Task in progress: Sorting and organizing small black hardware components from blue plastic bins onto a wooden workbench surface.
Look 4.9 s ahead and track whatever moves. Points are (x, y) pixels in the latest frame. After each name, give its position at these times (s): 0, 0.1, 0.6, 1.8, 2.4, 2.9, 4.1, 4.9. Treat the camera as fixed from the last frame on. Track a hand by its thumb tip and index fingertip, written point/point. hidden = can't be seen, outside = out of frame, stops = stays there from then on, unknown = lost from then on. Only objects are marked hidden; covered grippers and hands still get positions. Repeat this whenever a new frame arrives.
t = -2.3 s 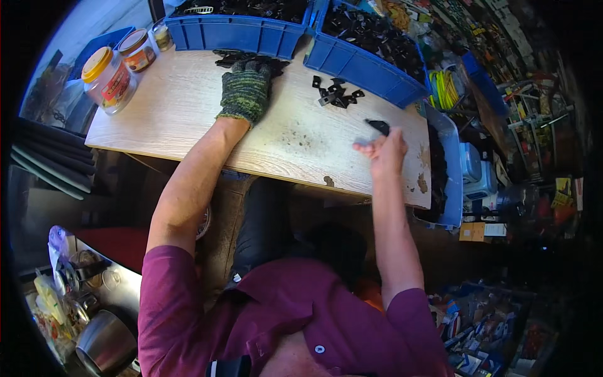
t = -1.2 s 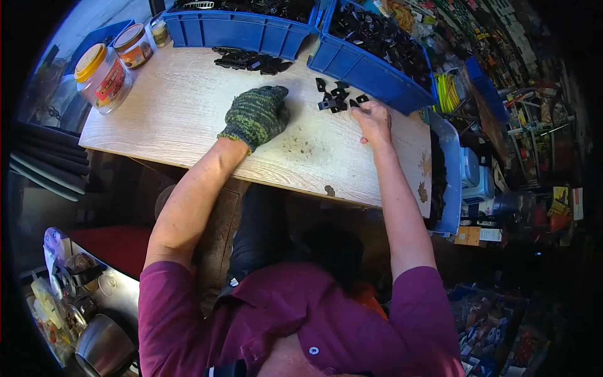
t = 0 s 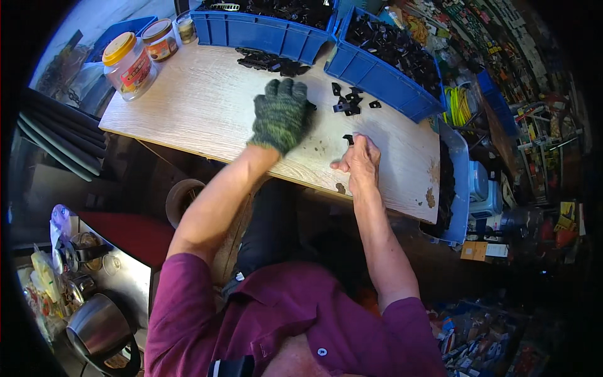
long black latch lever: (311, 107) (305, 97) (347, 143) (420, 136) hidden hidden hidden hidden
small black bracket: (349, 139) (350, 140) (362, 139) (426, 143) hidden hidden hidden hidden
long black latch lever: hidden hidden hidden hidden (306, 85) hidden (302, 112) (324, 111)
small black bracket: hidden hidden hidden hidden (349, 113) (343, 110) (342, 134) (356, 136)
left hand: (311, 112)/(303, 96) (296, 106)/(291, 97) (332, 139)/(333, 133) (320, 112)/(319, 95) (302, 90)/(300, 82) (303, 97)/(317, 70) (335, 125)/(332, 122) (315, 119)/(313, 109)
right hand: (355, 131)/(348, 144) (359, 131)/(351, 144) (369, 137)/(359, 144) (429, 143)/(418, 149) (359, 109)/(361, 115) (348, 107)/(350, 111) (348, 130)/(345, 136) (363, 131)/(356, 138)

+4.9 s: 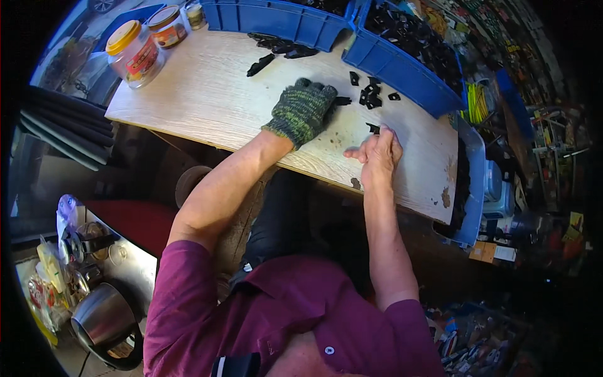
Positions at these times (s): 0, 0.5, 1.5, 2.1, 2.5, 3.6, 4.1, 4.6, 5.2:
long black latch lever: (340, 101) (362, 137) (441, 140) hidden hidden hidden hidden hidden hidden
small black bracket: (373, 128) (372, 132) (448, 147) hidden hidden hidden hidden hidden hidden
long black latch lever: (260, 64) (260, 64) (278, 72) (310, 92) (310, 89) (293, 92) (293, 92) (348, 127) (365, 130)
small black bracket: hidden hidden hidden hidden hidden hidden (360, 129) (377, 135) (384, 136)
left hand: (330, 109)/(328, 98) (348, 143)/(353, 132) (277, 72)/(265, 71) (302, 97)/(293, 93) (305, 91)/(297, 80) (365, 136)/(359, 114) (332, 112)/(323, 93) (336, 132)/(336, 122) (364, 140)/(363, 126)
right hand: (381, 124)/(373, 131) (384, 128)/(375, 133) (454, 142)/(446, 144) (372, 102)/(381, 100) (378, 103)/(382, 107) (367, 122)/(364, 123) (370, 122)/(363, 129) (388, 128)/(375, 139) (383, 132)/(373, 143)

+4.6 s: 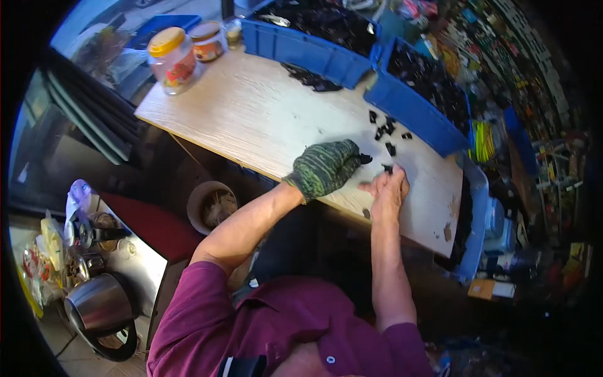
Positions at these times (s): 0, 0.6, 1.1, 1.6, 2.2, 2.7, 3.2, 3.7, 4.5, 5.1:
long black latch lever: (364, 159) (378, 164) (388, 167) hidden hidden hidden hidden hidden hidden hidden
small black bracket: (390, 149) (390, 149) (390, 149) (390, 149) (384, 147) (371, 151) (373, 159) (392, 160) hidden hidden
long black latch lever: hidden hidden hidden (340, 118) (336, 118) (336, 118) (336, 118) (374, 160) (390, 168) hidden
long black latch lever: hidden hidden hidden hidden (322, 104) (322, 104) (322, 104) (322, 104) (322, 104) (336, 121)
left hand: (351, 163)/(352, 154) (376, 173)/(376, 159) (323, 94)/(329, 78) (323, 121)/(342, 112) (368, 154)/(375, 139) (366, 149)/(367, 141) (349, 132)/(346, 116) (357, 163)/(362, 155) (375, 163)/(378, 152) (333, 122)/(332, 111)
right hand: (398, 163)/(385, 172) (393, 166)/(384, 176) (411, 167)/(400, 173) (426, 163)/(424, 168) (386, 153)/(386, 160) (374, 153)/(371, 161) (379, 153)/(374, 163) (398, 157)/(388, 167) (397, 162)/(389, 170) (441, 163)/(442, 164)

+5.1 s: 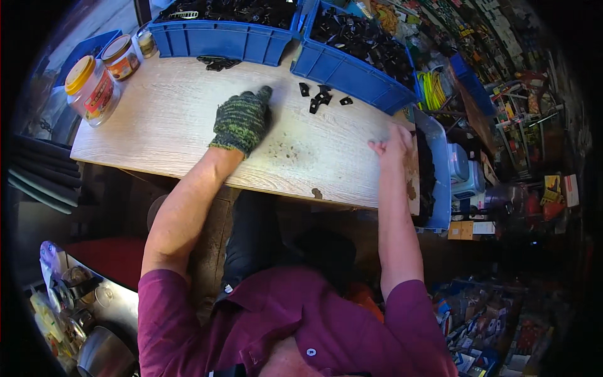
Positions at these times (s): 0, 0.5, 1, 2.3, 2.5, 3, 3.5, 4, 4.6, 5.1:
long black latch lever: (266, 103) (282, 116) (282, 115) (285, 116) (280, 117) (322, 146) (315, 145) (309, 144) (317, 148) (346, 135)
small black bracket: (346, 101) (343, 97) (335, 97) (320, 147) (324, 147) (331, 143) (325, 143) (320, 143) (329, 149) (357, 139)
left hand: (264, 105)/(262, 94) (274, 125)/(273, 108) (282, 119)/(277, 113) (287, 122)/(276, 102) (275, 122)/(269, 111) (304, 148)/(309, 140) (319, 151)/(322, 138) (231, 71)/(234, 61) (262, 107)/(262, 102) (263, 107)/(269, 95)
right hand: (391, 123)/(392, 123) (341, 103)/(348, 95) (342, 101)/(348, 102) (327, 131)/(322, 145) (331, 133)/(322, 143) (337, 134)/(327, 140) (336, 140)/(330, 147) (334, 137)/(326, 143) (341, 140)/(334, 148) (365, 132)/(353, 136)

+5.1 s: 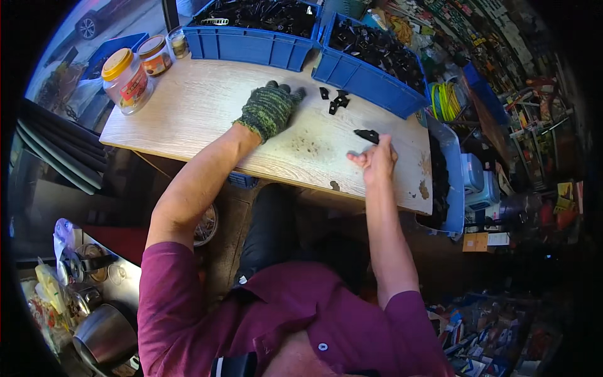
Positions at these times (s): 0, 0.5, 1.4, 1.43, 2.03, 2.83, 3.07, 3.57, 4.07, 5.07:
long black latch lever: (364, 134) (423, 140) stops
small black bracket: (373, 138) (427, 144) stops
long black latch lever: hidden hidden (282, 109) (286, 108) (275, 114) (291, 116) (284, 115) (324, 142) (364, 144) (422, 150)
small black bracket: (333, 108) (333, 108) (336, 104) (341, 104) (321, 137) (324, 139) (329, 138) (337, 134) (375, 139) (428, 150)
left hand: (289, 109)/(294, 99) (283, 103)/(282, 87) (279, 107)/(269, 99) (280, 107)/(271, 96) (318, 142)/(321, 123) (292, 116)/(280, 112) (285, 132)/(283, 122) (311, 150)/(311, 138) (327, 140)/(328, 129) (321, 93)/(321, 88)
right hand: (381, 135)/(370, 140) (393, 127)/(387, 135) (333, 108)/(341, 116) (334, 109)/(342, 118) (326, 131)/(326, 146) (332, 132)/(326, 142) (338, 133)/(329, 139) (346, 130)/(337, 139) (343, 136)/(339, 146) (429, 144)/(420, 149)

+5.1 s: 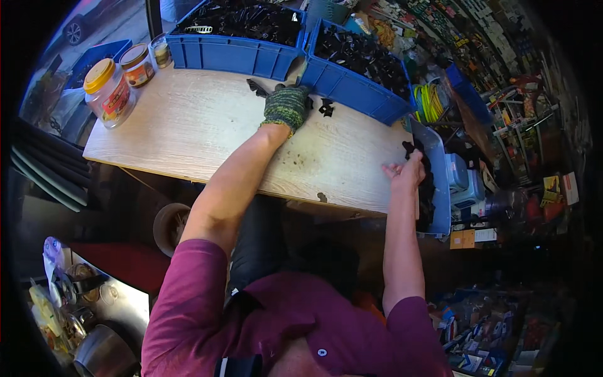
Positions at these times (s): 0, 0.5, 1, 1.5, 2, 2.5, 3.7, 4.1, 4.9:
long black latch lever: (256, 88) (256, 88) (256, 88) (256, 88) (256, 88) (256, 88) (256, 88) (269, 86) (291, 106)
small black bracket: (310, 104) hidden hidden hidden (339, 138) (339, 143) (347, 154) (349, 149) (356, 148)
left hand: (307, 101)/(307, 96) (312, 105)/(320, 93) (318, 109)/(321, 98) (323, 116)/(330, 105) (338, 133)/(339, 138) (342, 131)/(343, 140) (318, 133)/(317, 119) (262, 98)/(268, 84) (291, 115)/(286, 110)
right hand: (416, 149)/(406, 154) (357, 142)/(356, 148) (356, 143)/(354, 149) (355, 142)/(353, 148) (342, 138)/(340, 140) (342, 139)/(337, 142) (351, 146)/(348, 155) (355, 144)/(347, 150) (365, 144)/(358, 159)

